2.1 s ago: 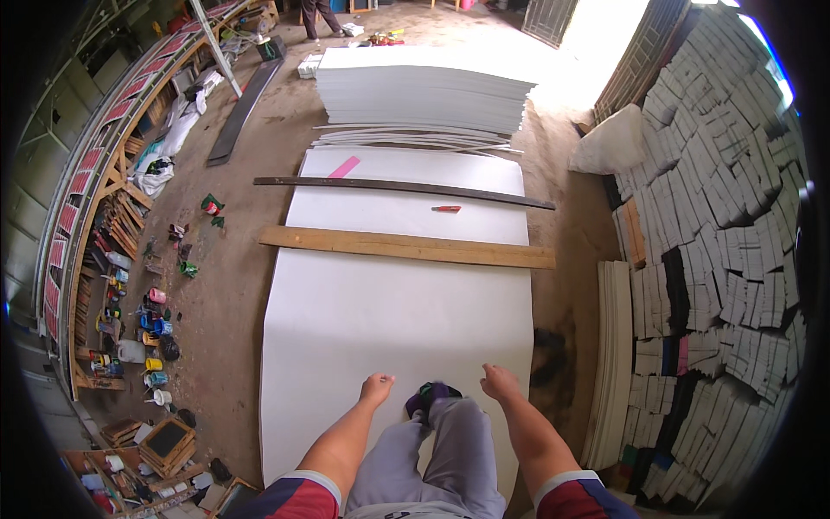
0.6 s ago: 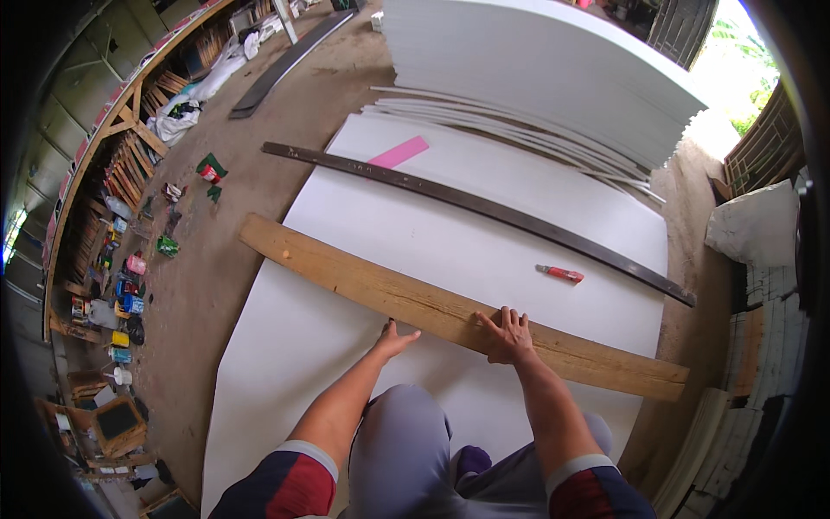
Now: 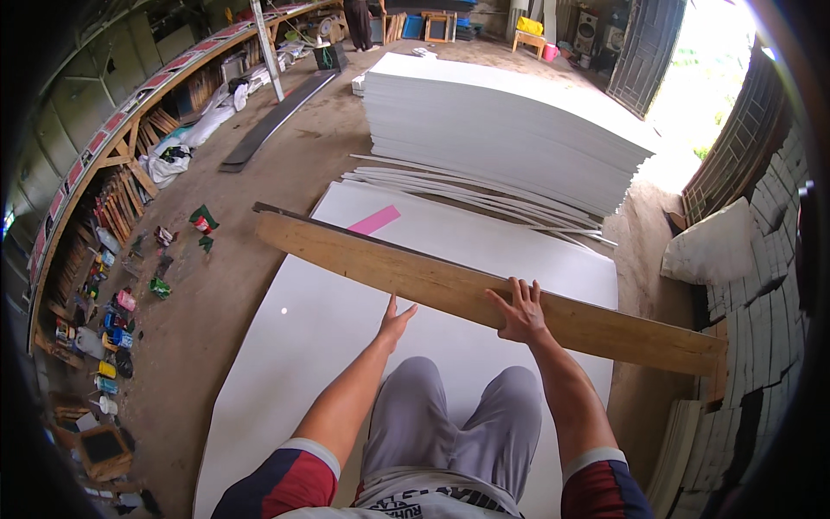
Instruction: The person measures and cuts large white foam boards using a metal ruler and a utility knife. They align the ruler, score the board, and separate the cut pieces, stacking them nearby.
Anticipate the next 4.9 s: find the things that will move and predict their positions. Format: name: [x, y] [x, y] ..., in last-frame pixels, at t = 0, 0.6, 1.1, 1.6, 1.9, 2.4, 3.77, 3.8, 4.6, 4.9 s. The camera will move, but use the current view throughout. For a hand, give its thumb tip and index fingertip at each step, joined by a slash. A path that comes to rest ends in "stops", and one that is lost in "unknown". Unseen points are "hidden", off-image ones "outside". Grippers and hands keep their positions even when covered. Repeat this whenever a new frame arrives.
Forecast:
long wooden plank: [460, 292] [476, 209] [483, 196] [476, 191] [484, 174] [464, 210] [441, 230] [442, 228] [471, 247] [605, 270]
large white foam sheet: [434, 348] [434, 348] [434, 348] [434, 348] [445, 335] [441, 332] [453, 303] stops
left hand: [416, 309]/[393, 295] [454, 284]/[442, 266] [474, 247]/[466, 232] [475, 248]/[466, 234] [481, 237]/[470, 231] [480, 248]/[468, 245] [479, 233]/[469, 222] [479, 233]/[470, 223] [475, 239]/[468, 233] [479, 235]/[471, 222]
right hand: [504, 331]/[489, 291] [517, 248]/[507, 216] [525, 228]/[516, 204] [523, 219]/[512, 196] [522, 202]/[509, 178] [503, 238]/[490, 209] [505, 241]/[512, 236] stops

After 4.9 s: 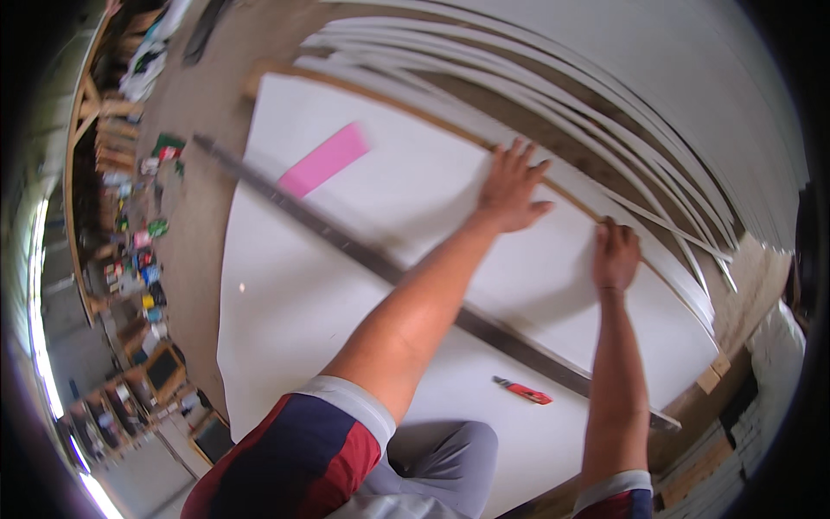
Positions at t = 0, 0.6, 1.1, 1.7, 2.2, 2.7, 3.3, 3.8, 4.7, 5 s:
pink foam strip: [323, 161] [323, 161] [323, 161] [323, 161] [323, 161] [339, 158] [342, 204] [358, 318] [241, 286] [271, 294]
left hand: [547, 208]/[542, 169] [338, 327]/[309, 322] [346, 327]/[315, 321] [345, 328]/[314, 323] [342, 326]/[314, 322] [310, 318]/[289, 318] [315, 313]/[293, 313] [313, 339]/[297, 323] [319, 348]/[305, 332] [313, 344]/[304, 331]
right hand: [602, 229]/[609, 219] [373, 331]/[370, 325] [370, 324]/[371, 326] [388, 340]/[387, 341] [380, 280]/[384, 280] [364, 158]/[351, 130] [367, 186]/[375, 168] [379, 303]/[393, 290] [267, 277]/[269, 272] [294, 286]/[295, 279]

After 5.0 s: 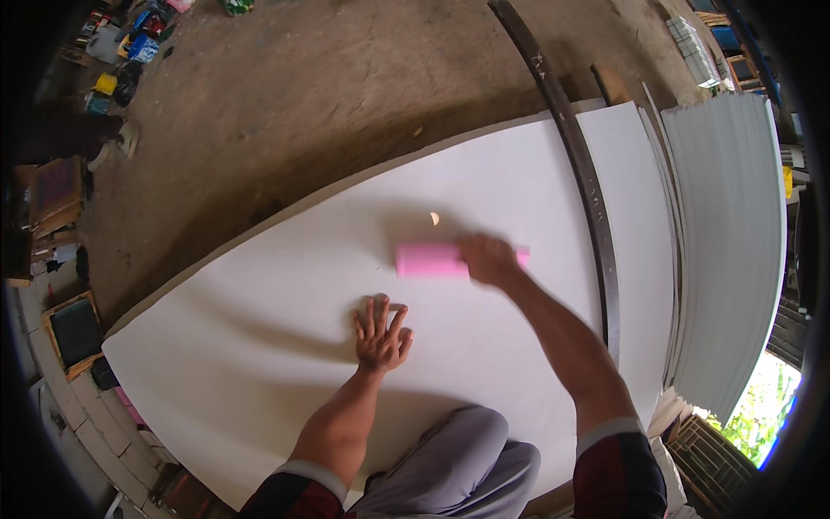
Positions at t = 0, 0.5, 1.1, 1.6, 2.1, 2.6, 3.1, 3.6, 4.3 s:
long dark metal ruler: [594, 208] [594, 208] [594, 208] [594, 208] [594, 349] [645, 321] [626, 342] [644, 334] [654, 319]
pink foam strip: [460, 259] [434, 192] [507, 277] stops
red utility knife: [583, 422] [583, 422] [583, 422] [570, 421] [608, 412] [651, 388] [655, 387] [647, 386] [647, 386]
left hand: [407, 331]/[399, 307] [407, 331]/[400, 306] [369, 302]/[359, 277] [502, 325]/[519, 307] [568, 319]/[588, 301] [627, 299]/[644, 281] [617, 297]/[642, 283] [619, 303]/[642, 290] [620, 310]/[637, 289]
right hand: [459, 259]/[455, 248] [435, 196]/[436, 190] [544, 359]/[561, 349] [556, 419]/[561, 412] [588, 403]/[600, 400] [630, 385]/[645, 380] [626, 383]/[644, 372] [619, 386]/[635, 375] [622, 388]/[642, 374]

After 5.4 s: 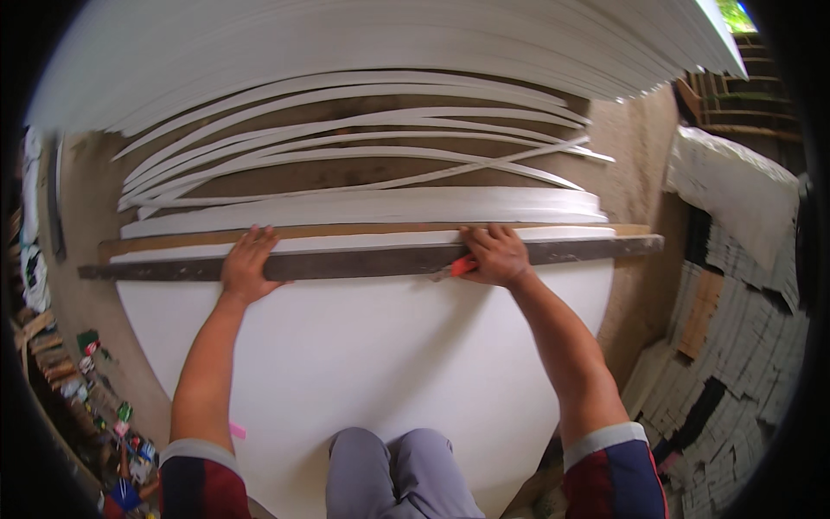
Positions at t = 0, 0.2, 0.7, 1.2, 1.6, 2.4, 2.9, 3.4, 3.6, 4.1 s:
long dark metal ruler: [370, 262] [360, 262] [345, 252] [347, 252] [353, 258] [346, 297] stops
red utility knife: [460, 267] [466, 266] [478, 260] [479, 262] [474, 265] [329, 229] [335, 241] [340, 238] [355, 239] [234, 234]
left hand: [286, 282]/[276, 238] [293, 281]/[280, 236] [302, 278]/[288, 233] [302, 279]/[288, 233] [279, 236]/[276, 222] [278, 243]/[277, 229] [185, 255]/[182, 242] [182, 250]/[181, 241] [187, 252]/[185, 242] [201, 248]/[201, 238]
right hand: [460, 270]/[464, 231] [464, 270]/[468, 229] [471, 266]/[476, 224] [474, 266]/[476, 224] [474, 267]/[472, 226] [334, 239]/[344, 222] [342, 250]/[349, 234] [349, 249]/[355, 233] [360, 246]/[366, 237] [234, 242]/[242, 232]

